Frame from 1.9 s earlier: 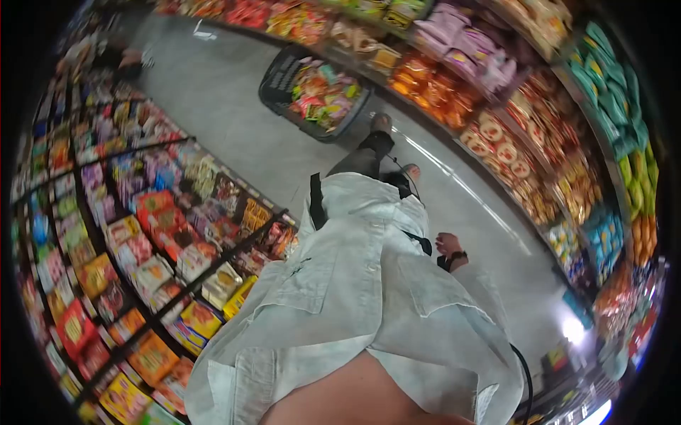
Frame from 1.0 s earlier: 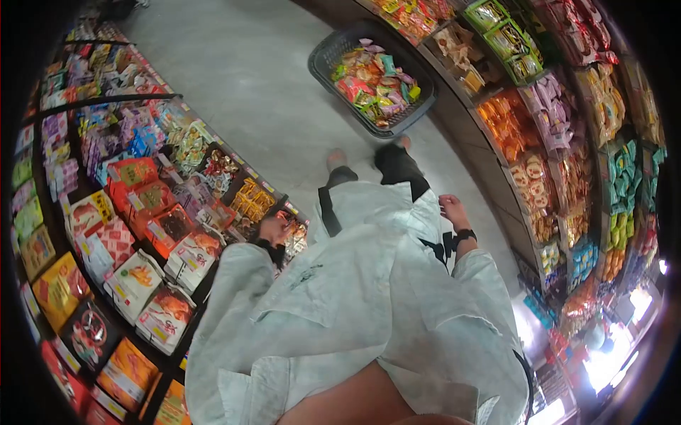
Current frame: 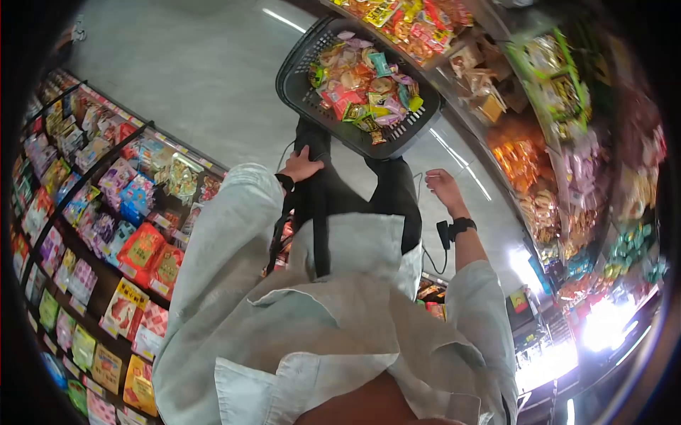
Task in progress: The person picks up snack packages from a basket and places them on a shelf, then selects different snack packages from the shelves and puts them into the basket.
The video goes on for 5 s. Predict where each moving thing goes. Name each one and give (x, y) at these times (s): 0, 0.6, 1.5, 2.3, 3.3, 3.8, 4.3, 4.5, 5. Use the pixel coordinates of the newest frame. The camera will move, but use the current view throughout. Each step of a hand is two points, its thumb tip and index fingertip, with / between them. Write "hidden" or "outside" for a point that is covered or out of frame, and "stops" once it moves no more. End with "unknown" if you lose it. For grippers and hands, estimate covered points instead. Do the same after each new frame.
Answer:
pink snack packet: hidden hidden hidden hidden (397, 337) (421, 329) (523, 224) (572, 196) (573, 184)
pink snack packet: hidden hidden hidden hidden hidden (402, 344) (445, 322) (484, 314) (532, 293)
pink snack packet: (394, 108) (374, 105) (369, 81) (385, 88) (418, 366) (416, 363) (462, 345) (502, 340) (550, 318)
left hand: (321, 165)/(307, 148) (319, 157)/(305, 138) (320, 155)/(307, 136) (318, 141)/(306, 124) (395, 365)/(411, 352) (437, 338)/(436, 331) (533, 230)/(527, 221) (582, 199)/(575, 191) (581, 185)/(582, 179)
right hand: (428, 176)/(428, 172) (382, 120)/(386, 95) (376, 100)/(383, 74) (391, 117)/(396, 93) (386, 349)/(411, 338) (402, 346)/(406, 342) (448, 323)/(452, 320) (487, 316)/(489, 314) (534, 296)/(535, 293)

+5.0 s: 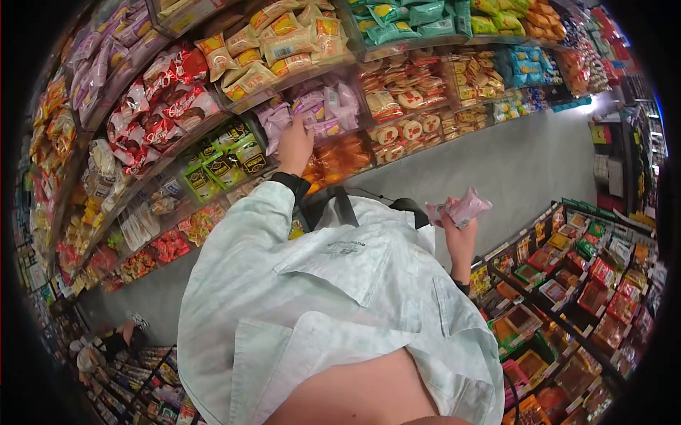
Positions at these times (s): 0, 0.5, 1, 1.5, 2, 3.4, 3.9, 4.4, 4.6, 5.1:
pink snack packet: (437, 212) (457, 151) (353, 136) (276, 119) (278, 119) (270, 130) hidden hidden hidden hidden
pink snack packet: (467, 208) (484, 123) (441, 107) (460, 128) (451, 155) (273, 113) (276, 126) (275, 126) (281, 128) (282, 143)
left hand: (311, 128)/(305, 126) (418, 161)/(404, 141) (371, 147)/(340, 140) (269, 134)/(269, 116) (270, 130)/(271, 113) (286, 181)/(279, 171) (269, 145)/(258, 127) (270, 145)/(258, 126) (274, 147)/(262, 128) (274, 158)/(267, 140)
right hand: (443, 211)/(449, 203) (467, 141)/(464, 131) (442, 139)/(434, 127) (446, 144)/(446, 139) (431, 169)/(433, 162) (286, 119)/(281, 109) (291, 130)/(285, 116) (283, 122)/(285, 113) (286, 119)/(293, 112) (297, 141)/(287, 130)

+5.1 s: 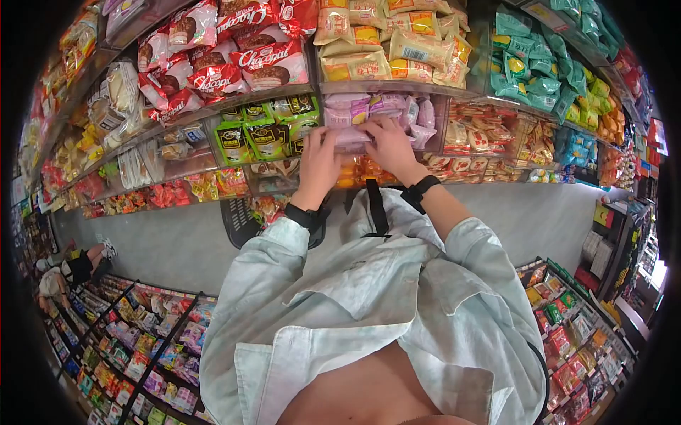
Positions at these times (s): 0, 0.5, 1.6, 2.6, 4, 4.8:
left hand: (338, 153)/(338, 131) (336, 144)/(331, 125) (346, 153)/(342, 137) (354, 225)/(347, 218) (358, 329)/(359, 329) (295, 297)/(289, 292)
right hand: (368, 144)/(363, 128) (366, 135)/(370, 123) (364, 122)/(363, 98) (477, 212)/(475, 211) (396, 253)/(396, 251) (313, 236)/(314, 231)

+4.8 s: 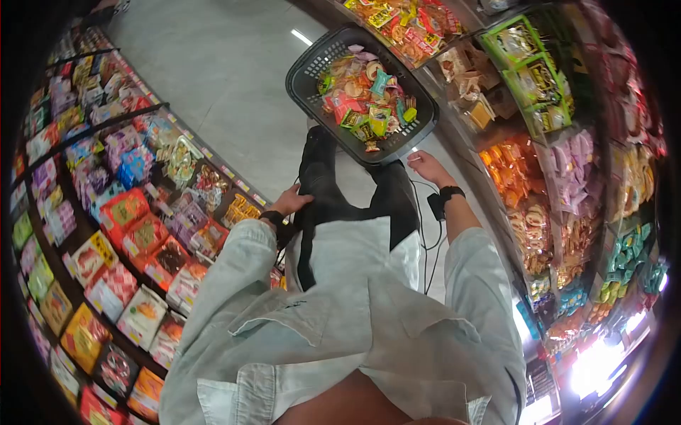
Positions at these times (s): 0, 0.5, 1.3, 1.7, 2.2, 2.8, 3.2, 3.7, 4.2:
red snack packet: (343, 106) (343, 106) (343, 106) (343, 106) (344, 106) (365, 120) (367, 188) (233, 268) (169, 248)
green snack packets: (361, 124) (361, 124) (363, 126) (349, 121) (351, 118) (378, 138) (374, 234) (269, 287) (188, 279)
left hand: (311, 199)/(298, 185) (317, 175)/(304, 157) (315, 169)/(303, 157) (314, 167)/(302, 157) (313, 166)/(301, 155) (308, 156)/(297, 146) (253, 125)/(256, 127) (204, 288)/(207, 237) (145, 276)/(169, 232)
right hand: (406, 163)/(407, 159) (370, 134)/(389, 116) (366, 132)/(371, 125) (352, 124)/(353, 113) (349, 119)/(358, 104) (379, 143)/(383, 118) (361, 238)/(397, 209) (261, 314)/(254, 286) (171, 301)/(156, 277)

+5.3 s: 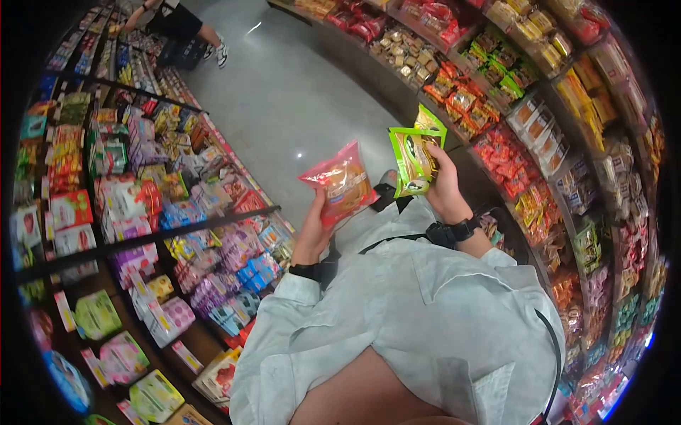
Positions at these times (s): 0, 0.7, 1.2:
red snack packet: (339, 184) (433, 30) (448, 26)
green snack packets: (416, 155) (500, 98) (495, 101)
left hand: (317, 186)/(340, 181) (429, 30)/(429, 30) (457, 21)/(452, 22)
right hand: (429, 146)/(413, 142) (510, 99)/(504, 97) (505, 106)/(502, 107)

